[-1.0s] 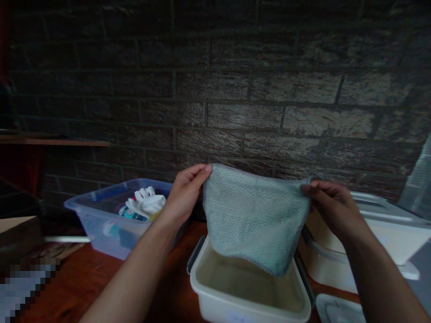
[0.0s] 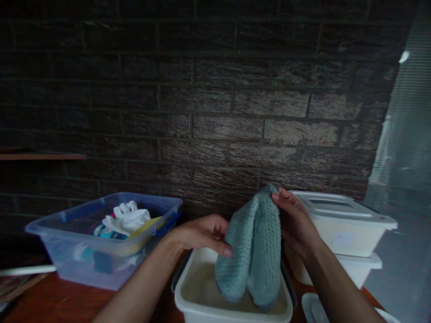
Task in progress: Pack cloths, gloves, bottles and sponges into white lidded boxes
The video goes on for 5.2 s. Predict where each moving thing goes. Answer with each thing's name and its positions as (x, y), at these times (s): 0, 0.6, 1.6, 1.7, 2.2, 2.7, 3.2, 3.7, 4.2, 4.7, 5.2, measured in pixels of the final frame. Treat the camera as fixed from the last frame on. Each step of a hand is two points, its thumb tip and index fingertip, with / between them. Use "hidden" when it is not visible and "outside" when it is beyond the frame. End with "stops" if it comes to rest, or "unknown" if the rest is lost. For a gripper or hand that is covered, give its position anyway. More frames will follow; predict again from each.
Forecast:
green cleaning cloth: (253, 247) (256, 228) (251, 220) (250, 219) (241, 211) (236, 208) (241, 208) (253, 243) (227, 249) (226, 236) (236, 246)
left hand: (229, 254)/(238, 246) (216, 197)/(221, 186) (230, 214)/(221, 179) (225, 208)/(219, 181) (205, 190)/(203, 183) unknown
right hand: (273, 195)/(270, 197) (282, 185)/(280, 189) (278, 186)/(273, 189) (281, 184)/(277, 190) (284, 187)/(285, 182) (279, 195)/(279, 187) (285, 186)/(284, 194) (258, 212)/(258, 214) (257, 222)/(251, 207) (256, 211)/(261, 214) (258, 207)/(261, 211)

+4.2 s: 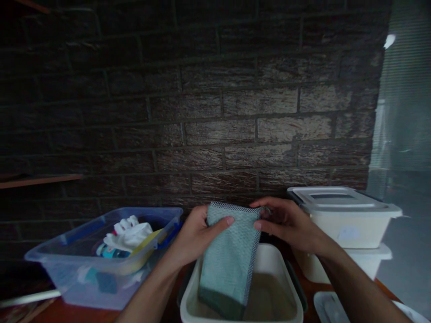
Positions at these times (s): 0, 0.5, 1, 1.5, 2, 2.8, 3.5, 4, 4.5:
green cleaning cloth: (229, 257) (227, 244) (238, 253) (240, 250) (247, 263) (250, 263) (233, 256) (250, 264) (253, 262)
left hand: (235, 222)/(236, 221) (228, 211)/(226, 206) (232, 215)/(230, 199) (225, 212)/(228, 208) (237, 225)/(243, 222) (237, 227)/(237, 226) (227, 213)/(229, 217) (246, 225)/(247, 221) (253, 231)/(253, 233)
right hand: (256, 226)/(250, 210) (255, 215)/(261, 216) (257, 210)/(260, 213) (259, 209)/(257, 206) (249, 231)/(249, 241) (252, 228)/(249, 229) (257, 229)/(253, 232) (253, 235)/(261, 245) (254, 217)/(261, 229)

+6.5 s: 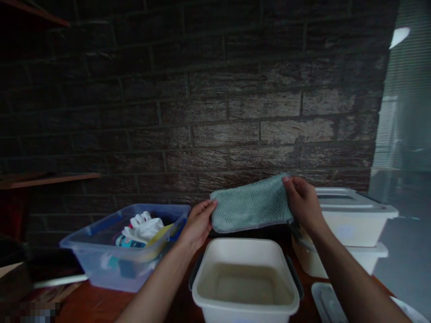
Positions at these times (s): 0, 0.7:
green cleaning cloth: (251, 205) (248, 238)
left hand: (220, 202)/(221, 203) (215, 217)/(214, 227)
right hand: (285, 179)/(289, 193) (277, 211)/(282, 222)

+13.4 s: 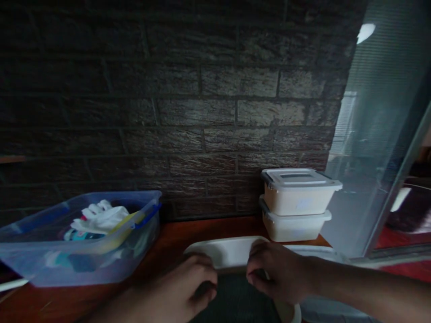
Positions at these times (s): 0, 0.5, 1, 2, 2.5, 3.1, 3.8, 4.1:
pair of white gloves: (102, 218) (102, 218) (102, 218) (108, 223) (108, 179) (192, 196) (212, 204) (230, 213)
left hand: (215, 290)/(220, 292) (217, 264)/(220, 264) (163, 217)/(170, 220) (107, 231)/(107, 226) (103, 170)/(104, 166) (194, 175)/(207, 177) (200, 188)/(212, 188) (210, 210)/(213, 192)
right hand: (258, 281)/(256, 288) (248, 250)/(249, 257) (226, 228)/(224, 232) (102, 223)/(110, 218) (110, 168)/(116, 165) (198, 177)/(201, 173) (240, 171)/(242, 177) (238, 175)/(239, 183)

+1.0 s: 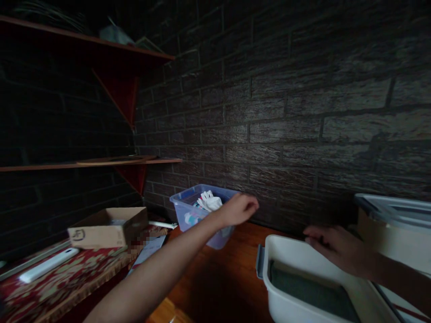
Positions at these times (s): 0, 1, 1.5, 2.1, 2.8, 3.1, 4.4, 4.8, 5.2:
pair of white gloves: (209, 201) (212, 204) (217, 175) (280, 199) (296, 210) (315, 225) (295, 221) (289, 205) (281, 206)
left hand: (254, 209)/(257, 213) (211, 209)/(211, 206) (218, 169)/(218, 167) (287, 182)/(293, 185) (286, 194)/(294, 197) (293, 216)/(295, 201) (293, 197)/(295, 207) (275, 184)/(275, 190) (272, 183)/(272, 191)
right hand: (308, 238)/(304, 242) (211, 202)/(214, 201) (221, 169)/(222, 167) (292, 184)/(290, 182) (332, 186)/(333, 193) (331, 189)/(329, 197) (313, 232)/(294, 213) (311, 206)/(318, 224) (316, 222)/(314, 227)

